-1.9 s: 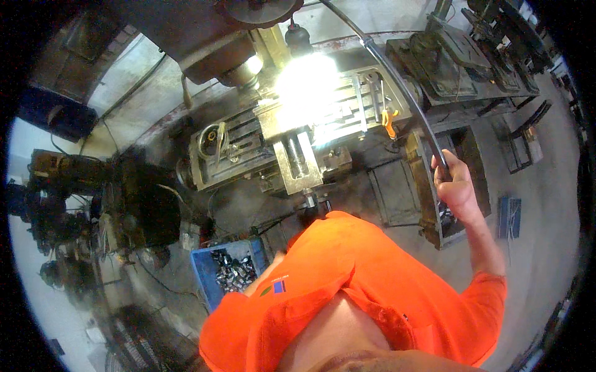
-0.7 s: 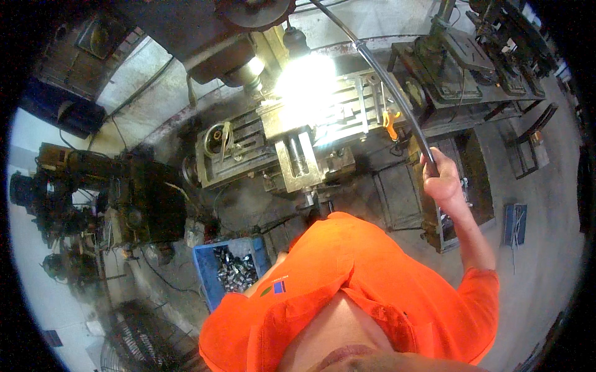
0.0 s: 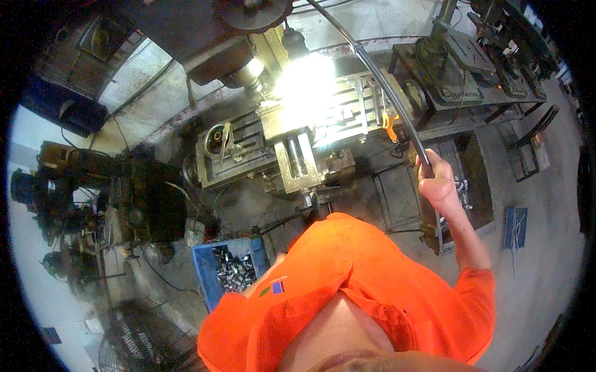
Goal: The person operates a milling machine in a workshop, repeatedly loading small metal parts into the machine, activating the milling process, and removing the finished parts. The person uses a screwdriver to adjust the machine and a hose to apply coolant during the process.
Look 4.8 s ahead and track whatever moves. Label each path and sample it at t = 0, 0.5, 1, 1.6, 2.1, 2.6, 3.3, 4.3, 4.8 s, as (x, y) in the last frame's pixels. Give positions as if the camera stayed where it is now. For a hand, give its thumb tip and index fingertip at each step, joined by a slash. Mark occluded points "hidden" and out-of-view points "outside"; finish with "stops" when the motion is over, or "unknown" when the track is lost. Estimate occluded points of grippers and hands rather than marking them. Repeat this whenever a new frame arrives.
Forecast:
long black feed lever: (384, 82) (382, 81) (380, 82) (378, 80) (377, 80) (373, 83) (370, 77) hidden hidden
left hand: (289, 256)/(290, 256) (288, 257)/(289, 256) (288, 258)/(289, 257) (286, 258)/(288, 256) (287, 258)/(289, 256) (286, 258)/(288, 255) (254, 140)/(255, 132) (267, 102)/(269, 111) (268, 103)/(271, 106)
right hand: (426, 181)/(423, 170) (423, 179)/(420, 169) (418, 178)/(419, 167) (416, 174)/(417, 166) (413, 172)/(414, 166) (402, 164)/(405, 158) (397, 150)/(397, 144) (514, 220)/(525, 187) (476, 198)/(476, 176)

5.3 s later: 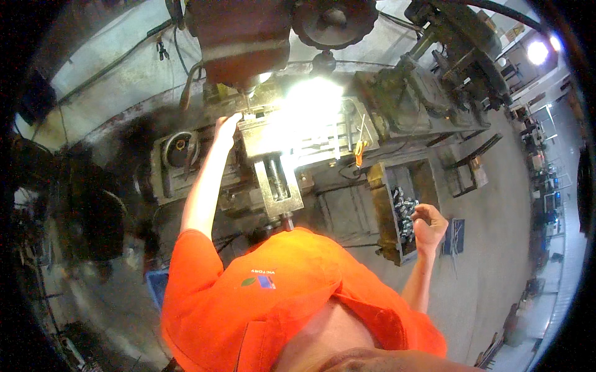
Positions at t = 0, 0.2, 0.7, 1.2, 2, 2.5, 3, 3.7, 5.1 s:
small shiny metal part: (248, 116) (247, 116) (246, 117) (249, 116) (246, 117) (244, 117) (246, 117) (242, 118) (356, 194)
left hand: (240, 113)/(241, 120) (239, 114)/(237, 124) (240, 115)/(239, 124) (238, 114)/(232, 125) (240, 113)/(235, 124) (237, 114)/(231, 128) (238, 114)/(231, 125) (232, 115)/(229, 126) (329, 193)/(333, 194)
right hand: (420, 219)/(417, 208) (407, 221)/(404, 210) (385, 221)/(382, 212) (376, 226)/(374, 220) (366, 222)/(365, 216) (362, 224)/(360, 218) (362, 232)/(360, 227) (357, 233)/(354, 227) (348, 229)/(344, 207)

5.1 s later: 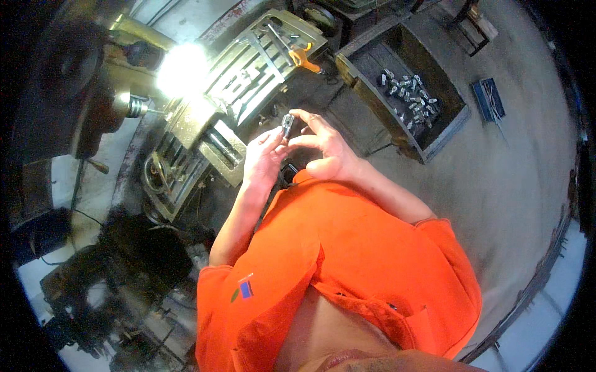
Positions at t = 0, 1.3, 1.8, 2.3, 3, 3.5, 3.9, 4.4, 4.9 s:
small shiny metal part: (287, 125) (326, 131) hidden hidden hidden hidden hidden hidden hidden
small shiny metal part: hidden hidden hidden hidden hidden hidden (234, 270) (192, 217) (216, 227)
orange air blow gun with metal nozzle: (300, 57) (300, 57) (300, 57) (300, 57) (300, 57) (304, 54) (344, 19) (235, 106) (242, 124)
left hand: (275, 131)/(283, 128) (292, 143)/(292, 128) (227, 180)/(230, 172) (238, 270)/(234, 268) (255, 238)/(252, 241) (236, 257)/(240, 258) (226, 268)/(227, 267) (188, 220)/(186, 215) (208, 229)/(210, 225)
right hand: (312, 162)/(293, 141) (340, 162)/(326, 144) (419, 107)/(423, 106) (387, 82)/(383, 77) (352, 123)/(348, 116) (313, 72)/(317, 60) (341, 43)/(342, 29) (262, 102)/(257, 98) (240, 63)/(244, 63)

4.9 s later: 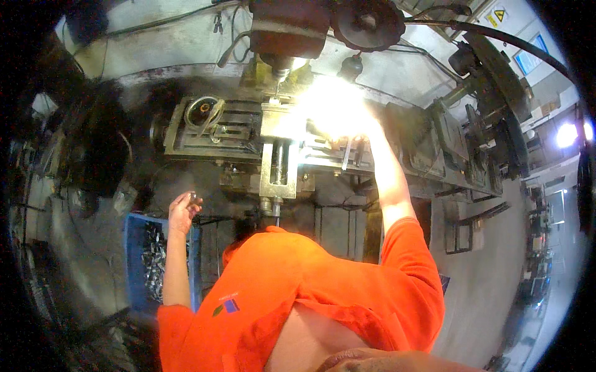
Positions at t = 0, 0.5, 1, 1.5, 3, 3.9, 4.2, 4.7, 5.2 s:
small shiny metal part: (195, 200) (219, 185) (250, 179) (241, 175) (264, 100) (266, 100) (267, 100) (267, 100) (272, 100)
orange air blow gun with metal nozzle: (318, 168) (313, 185) (306, 204) (391, 166) (367, 167) stops
left hand: (188, 194)/(192, 193) (214, 178)/(220, 181) (246, 166)/(250, 176) (232, 164)/(237, 169) (263, 97)/(265, 104) (265, 98)/(266, 103) stops
right hand: (340, 131)/(339, 132) (355, 138)/(351, 140) (329, 220)/(328, 217) (375, 182)/(377, 170) (346, 244)/(347, 238) (336, 250)/(336, 245) (334, 253)/(333, 248) (334, 257)/(333, 251) (330, 259)/(330, 252)

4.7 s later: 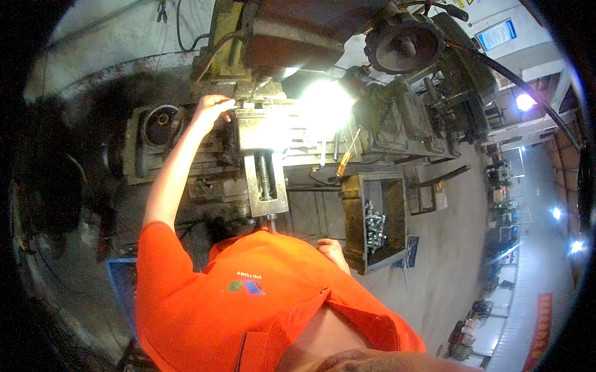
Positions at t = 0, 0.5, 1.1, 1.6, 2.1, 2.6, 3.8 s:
small oil brush: (175, 128) (175, 128) (175, 128) (175, 128) (184, 115) (215, 100) (170, 125)
left hand: (233, 101)/(234, 103) (236, 100)/(232, 108) (234, 102)/(234, 107) (167, 148)/(153, 132) (171, 136)/(171, 129) (203, 117)/(202, 110) (167, 147)/(159, 135)

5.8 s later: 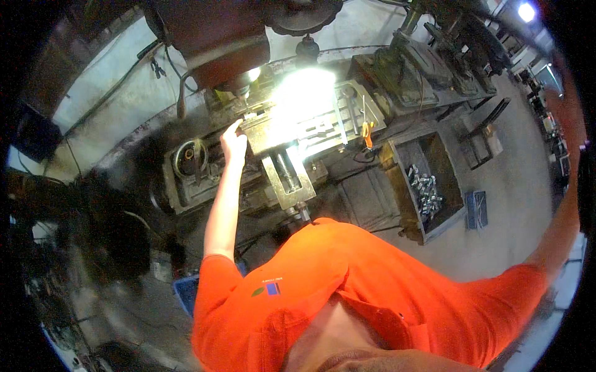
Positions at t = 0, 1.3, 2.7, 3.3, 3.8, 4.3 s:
long black feed lever: (521, 37) (400, 90) (384, 90) (380, 91) stops
left hand: (242, 136)/(243, 120) (239, 138)/(239, 122) (262, 259)/(265, 255) stops
right hand: (551, 113)/(548, 72) (443, 178)/(432, 159) (425, 175)/(415, 157) (420, 175)/(410, 159) (417, 175)/(406, 158) (413, 174)/(404, 158)

